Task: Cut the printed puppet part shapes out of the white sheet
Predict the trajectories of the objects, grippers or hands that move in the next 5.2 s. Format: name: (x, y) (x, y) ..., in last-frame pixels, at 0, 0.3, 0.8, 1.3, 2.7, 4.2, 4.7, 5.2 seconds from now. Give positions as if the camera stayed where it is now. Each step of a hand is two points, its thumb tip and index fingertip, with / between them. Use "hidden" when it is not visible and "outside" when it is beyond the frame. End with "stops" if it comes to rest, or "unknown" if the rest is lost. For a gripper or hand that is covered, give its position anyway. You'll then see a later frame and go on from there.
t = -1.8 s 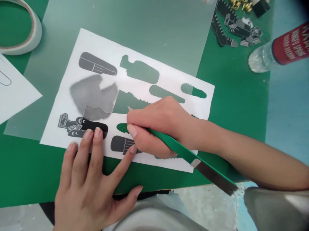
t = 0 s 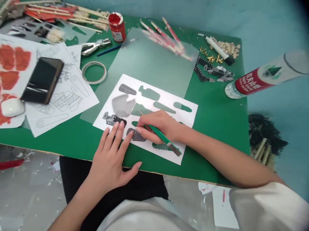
green craft knife: (162, 137) (164, 143) (162, 142) (163, 142) (168, 141) stops
left hand: (138, 158)/(134, 131) (138, 159)/(134, 132) (119, 151)/(122, 141) (136, 142)/(137, 131) (139, 135)/(142, 130) (135, 153)/(135, 136) (138, 156)/(139, 140) (138, 156)/(137, 136)
right hand: (138, 129)/(142, 132) (140, 135)/(148, 139) (140, 135)/(149, 140) (147, 134)/(135, 138) (147, 132)/(142, 141) (149, 130)/(146, 138) (149, 131)/(146, 139) (151, 133)/(145, 139)

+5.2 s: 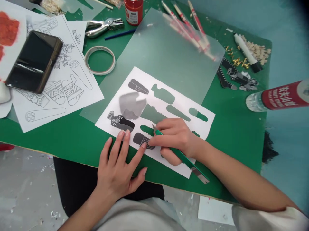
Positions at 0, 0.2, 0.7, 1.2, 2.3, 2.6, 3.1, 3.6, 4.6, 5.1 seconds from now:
green craft knife: (182, 157) (181, 156) (182, 156) (177, 166) (140, 188) (143, 186) (150, 188) (151, 187) (151, 190) (152, 188)
left hand: (144, 165)/(145, 143) (144, 164)/(143, 141) (146, 166)/(145, 142) (131, 157)/(145, 140) (130, 132)/(151, 142) (130, 133)/(150, 142) (126, 137)/(146, 147) (129, 135)/(148, 142) (130, 133)/(152, 144) (131, 132)/(152, 143)
right hand: (163, 143)/(156, 150) (160, 144)/(153, 149) (155, 149)/(148, 147) (148, 157)/(153, 149) (139, 152)/(143, 150) (140, 156)/(144, 151) (146, 159)/(147, 153) (145, 156)/(147, 152) (148, 167)/(147, 156) (149, 167)/(148, 156)

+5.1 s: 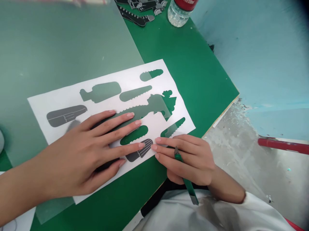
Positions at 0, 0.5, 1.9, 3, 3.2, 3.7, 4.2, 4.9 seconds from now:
green craft knife: (187, 181) hidden (154, 203) (156, 206) (157, 207) (157, 207) (158, 208) (168, 203)
left hand: (120, 159)/(146, 145) (127, 164)/(147, 146) (122, 165)/(144, 147) (120, 166)/(145, 151) stops

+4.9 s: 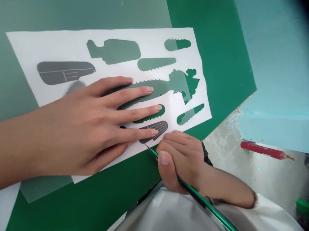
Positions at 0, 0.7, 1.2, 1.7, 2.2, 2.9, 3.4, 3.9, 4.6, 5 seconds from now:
green craft knife: (192, 191) (187, 193) (188, 190) (191, 182) (192, 180) (201, 167) (202, 160) (222, 153) (208, 147) (206, 143)
left hand: (132, 145)/(160, 133) (133, 145)/(157, 134) (131, 144)/(157, 135) (131, 145)/(156, 134) (129, 144)/(156, 135) (127, 145)/(152, 134) (129, 143)/(151, 136) (129, 141)/(156, 138) (131, 142)/(152, 138) (129, 142)/(153, 137)
right hand: (159, 148)/(161, 167) (155, 149)/(157, 165) (153, 152)/(159, 159) (152, 150)/(161, 154) (152, 151)/(161, 154) (153, 150)/(166, 149) (155, 151)/(166, 144) (175, 146)/(186, 150) (156, 154)/(167, 142) (159, 154)/(163, 138)

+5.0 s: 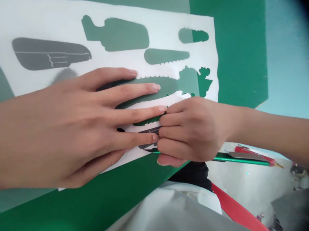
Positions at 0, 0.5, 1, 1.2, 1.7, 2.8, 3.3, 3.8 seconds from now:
green craft knife: (215, 157) (216, 156) (258, 150) (286, 140) outside outside outside hidden
left hand: (126, 147)/(154, 142) (131, 146)/(149, 140) (130, 147)/(163, 142) (131, 148)/(164, 139) (128, 156)/(170, 126) outside unknown

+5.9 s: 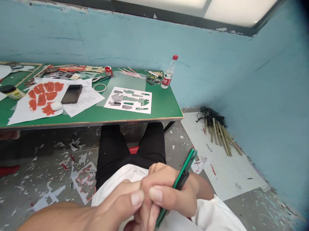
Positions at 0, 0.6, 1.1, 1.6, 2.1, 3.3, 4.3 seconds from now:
left hand: (143, 190)/outside (158, 186)/(139, 223) (146, 187)/(139, 224) (157, 184)/(141, 227) (153, 192)/(144, 229) (147, 187)/(150, 221) (140, 198)/(134, 220)
right hand: (145, 197)/(147, 216) (148, 201)/(151, 226) (148, 194)/(151, 223) (150, 196)/(154, 224) (151, 196)/(155, 225) (152, 199)/(155, 221) (151, 197)/(155, 221)

